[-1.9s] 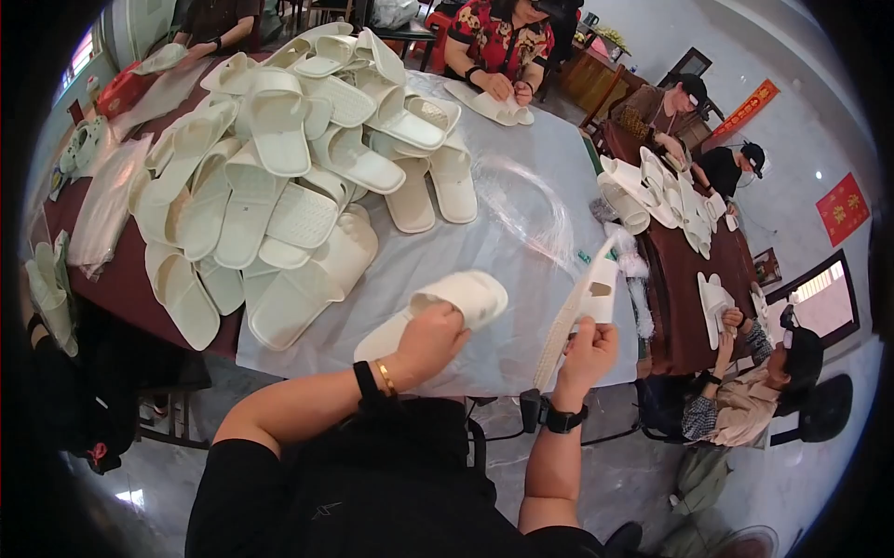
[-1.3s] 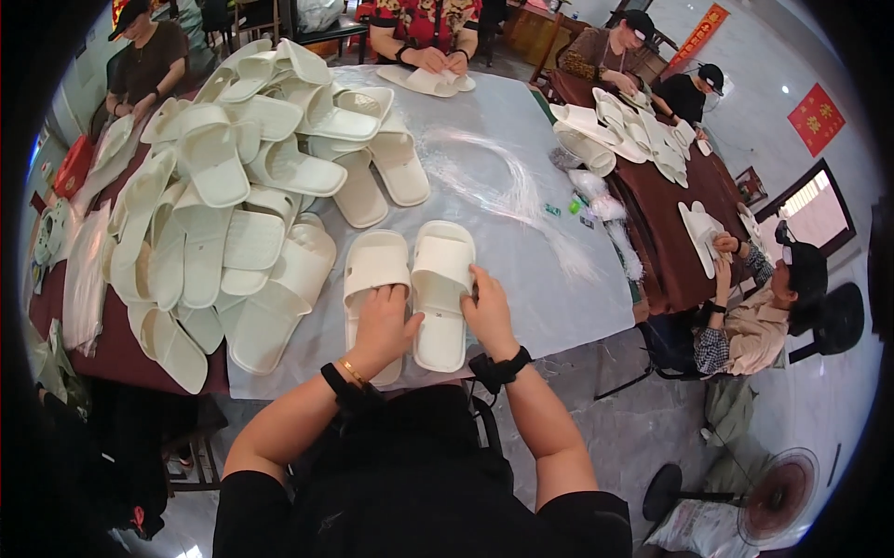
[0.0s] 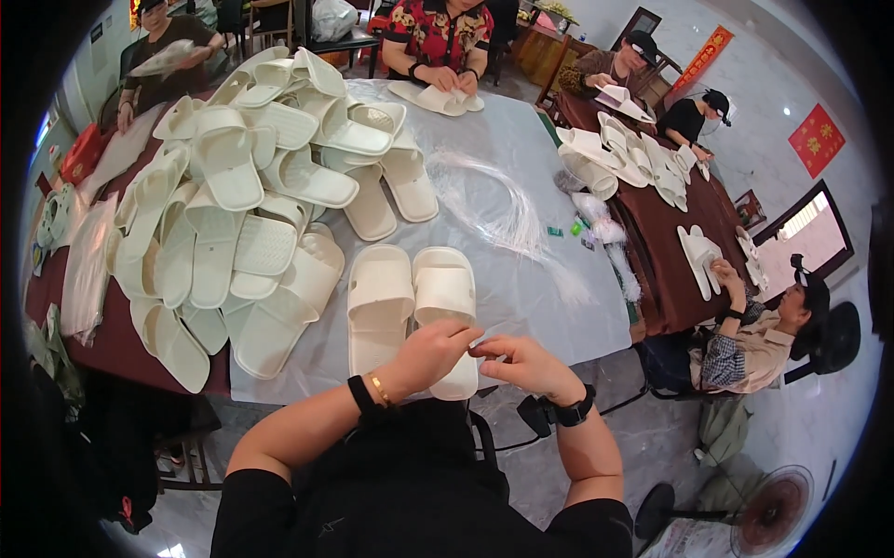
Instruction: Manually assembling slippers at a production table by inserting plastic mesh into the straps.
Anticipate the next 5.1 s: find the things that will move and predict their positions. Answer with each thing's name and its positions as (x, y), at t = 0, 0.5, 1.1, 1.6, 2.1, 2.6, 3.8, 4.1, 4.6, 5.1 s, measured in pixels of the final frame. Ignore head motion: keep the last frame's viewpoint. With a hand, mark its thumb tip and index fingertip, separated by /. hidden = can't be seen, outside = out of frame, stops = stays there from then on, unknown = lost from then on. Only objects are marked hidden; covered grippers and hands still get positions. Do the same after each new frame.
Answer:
thin clear plastic tie: hidden (507, 250) (491, 263) (414, 352) (406, 368) (375, 297) (425, 301) (440, 303) stops
left hand: (463, 343)/(475, 332) (463, 353)/(469, 347) (421, 357)/(427, 354) (404, 338)/(411, 338) (395, 333)/(397, 332) (368, 262)/(364, 252) (393, 237)/(390, 237) (429, 256)/(426, 254) (437, 272)/(435, 271) (436, 276)/(436, 277)
right hand: (482, 368)/(473, 353) (495, 268)/(506, 249) (491, 273)/(491, 260) (419, 370)/(417, 377) (413, 375)/(409, 389) (384, 320)/(380, 329) (460, 370)/(461, 379) (453, 358)/(453, 352) (447, 340)/(442, 332) (441, 343)/(438, 335)

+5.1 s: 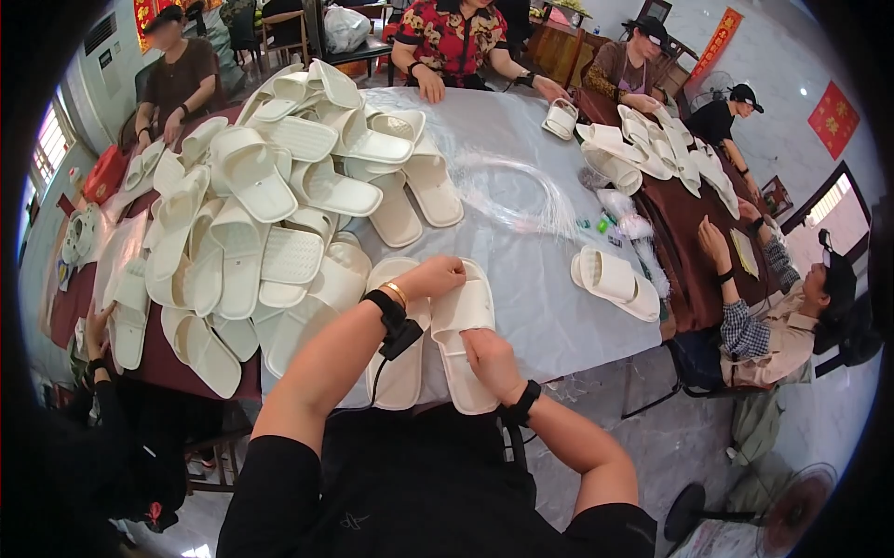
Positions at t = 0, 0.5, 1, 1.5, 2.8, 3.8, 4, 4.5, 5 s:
thin clear plastic tie: (462, 303) (463, 298) (461, 298) (476, 277) (450, 270) stops
left hand: (462, 278)/(462, 278) (464, 279)/(466, 280) (461, 277)/(463, 277) (457, 262)/(459, 265) (444, 279)/(437, 281) (442, 277)/(439, 273) (440, 276)/(438, 275) (444, 276)/(441, 275) (446, 273)/(443, 272)
right hand: (469, 344)/(466, 336) (453, 352)/(460, 327) (455, 349)/(462, 318) (498, 298)/(496, 290) (456, 272)/(453, 266) stops

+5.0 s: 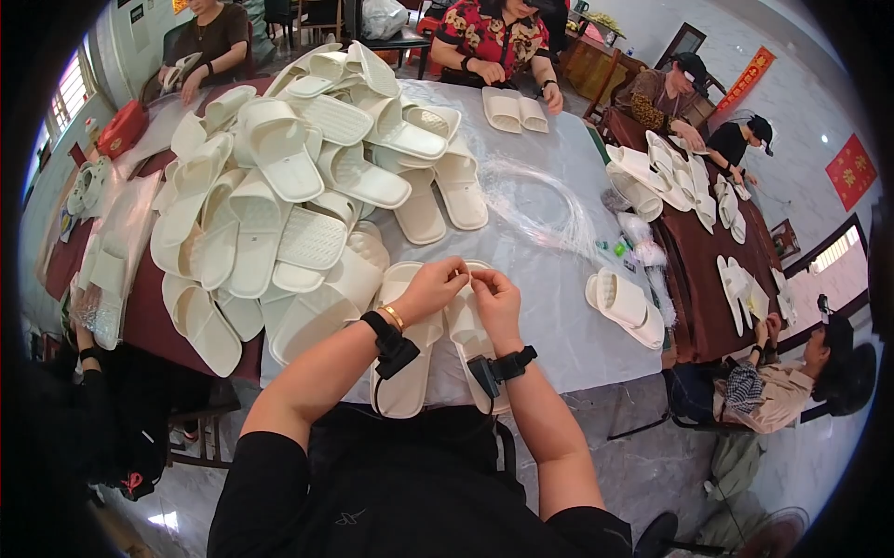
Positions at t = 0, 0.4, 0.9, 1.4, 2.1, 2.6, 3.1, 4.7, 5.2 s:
cream slide slipper: (402, 347) (402, 347) (402, 347) (402, 347) (402, 347) (408, 340) (413, 315) (230, 146) (230, 146)
cream slide slipper: (469, 333) (469, 333) (469, 333) (469, 333) (469, 333) (478, 338) (459, 352) (319, 115) (319, 115)
cream slipper with quilted footbed: (626, 303) (626, 303) (626, 303) (626, 303) (626, 303) (626, 303) (626, 303) (575, 280) (541, 244)
cream slipper with quilted footbed: (617, 315) (617, 315) (617, 315) (617, 315) (617, 315) (617, 315) (617, 315) (534, 294) (417, 284)
left hand: (467, 277)/(462, 275) (465, 279)/(462, 279) (464, 290)/(463, 289) (468, 296)/(467, 289) (472, 299)/(472, 293) (429, 366)/(417, 345) (443, 336)/(427, 338) (424, 347)/(426, 310) (462, 357)/(451, 325)
right hand: (475, 281)/(472, 276) (474, 283)/(475, 277) (470, 288)/(472, 281) (473, 290)/(475, 278) (476, 287)/(482, 283) (504, 301)/(509, 292) (518, 336)/(509, 337) (602, 297)/(592, 302) (546, 298)/(542, 290)

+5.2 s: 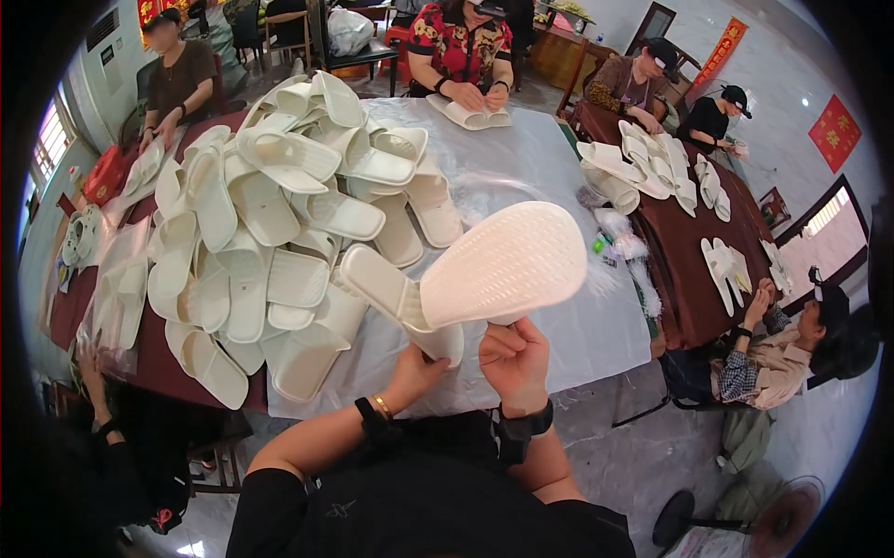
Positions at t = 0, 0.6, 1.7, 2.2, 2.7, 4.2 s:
cream slipper with quilted footbed: (503, 265) (500, 294) (476, 311) (478, 329) stops
cream slipper with quilted footbed: (402, 304) (436, 357) (415, 338) (424, 342) stops
thin clear plastic tie: hidden hidden hidden (562, 291) (556, 313) (451, 372)
left hand: (451, 369)/(438, 339) (400, 342)/(407, 341) (402, 333)/(421, 306) (409, 349)/(416, 316) (459, 329)/(469, 302) (442, 370)/(451, 370)
right hand: (518, 312)/(512, 305) (530, 305)/(523, 306) (485, 369)/(505, 334) (548, 304)/(551, 298) (554, 322)/(553, 323) (513, 278)/(518, 250)

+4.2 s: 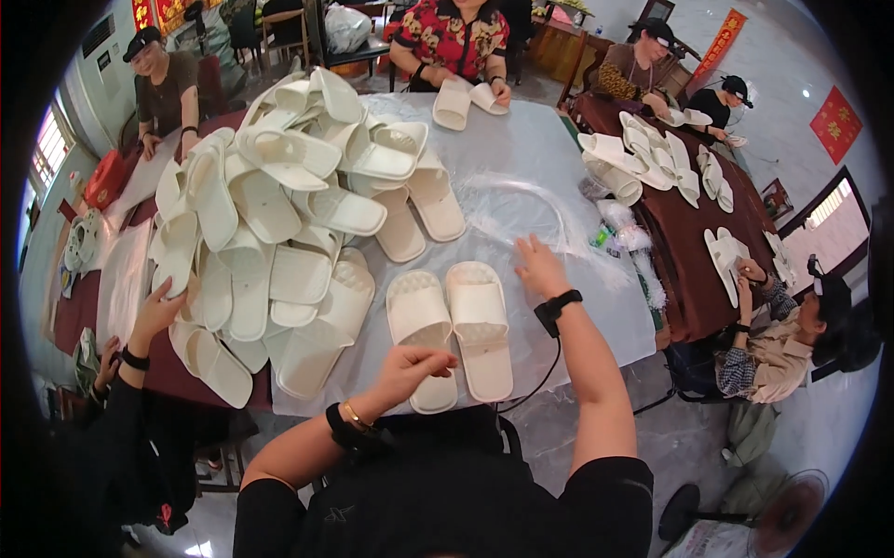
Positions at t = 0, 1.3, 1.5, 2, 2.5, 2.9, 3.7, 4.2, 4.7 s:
thin clear plastic tie: (455, 365) (447, 365) (441, 344) (432, 317) (436, 308) (448, 293) (452, 288) (468, 294) (458, 309)
left hand: (446, 364)/(455, 364) (426, 355)/(430, 374) (419, 343)/(420, 355) (392, 296)/(391, 292) (391, 283)/(392, 285) (386, 278)/(387, 280) (390, 285)/(390, 287) (434, 327)/(422, 322) (430, 363)/(428, 357)
right hand: (517, 270)/(522, 242) (464, 380)/(472, 379) (466, 346)/(474, 347) (465, 344)/(471, 343) (480, 345)/(474, 329) (503, 284)/(502, 273) (497, 273)/(495, 268) (500, 271)/(498, 265) (484, 272)/(485, 258)

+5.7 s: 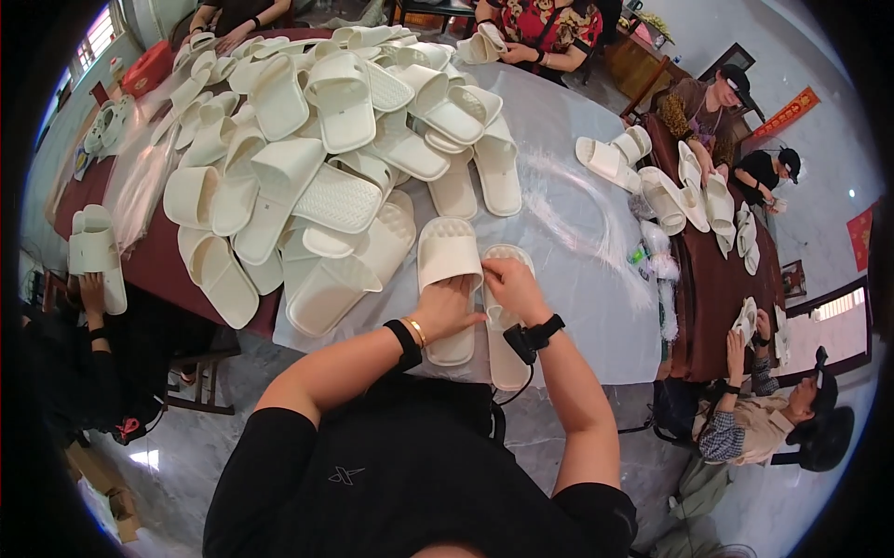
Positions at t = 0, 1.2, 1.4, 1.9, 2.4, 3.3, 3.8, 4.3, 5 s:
cream slipper with quilted footbed: (448, 286) (447, 324) stops
thin clear plastic tie: (479, 275) (487, 268) (490, 254) (489, 254) (487, 260) stops
left hand: (483, 317)/(470, 272) (487, 296)/(482, 284) (488, 257)/(485, 245) (481, 254)/(483, 250) (481, 259)/(485, 256) (482, 267)/(484, 263) stops
right hand: (489, 274)/(482, 264) (494, 256)/(496, 256) (488, 261)/(490, 259) (496, 262)/(496, 252) (492, 263)/(491, 259) (495, 265)/(495, 267) (497, 265)/(495, 267) (498, 264)/(497, 265) (490, 267)/(489, 269)

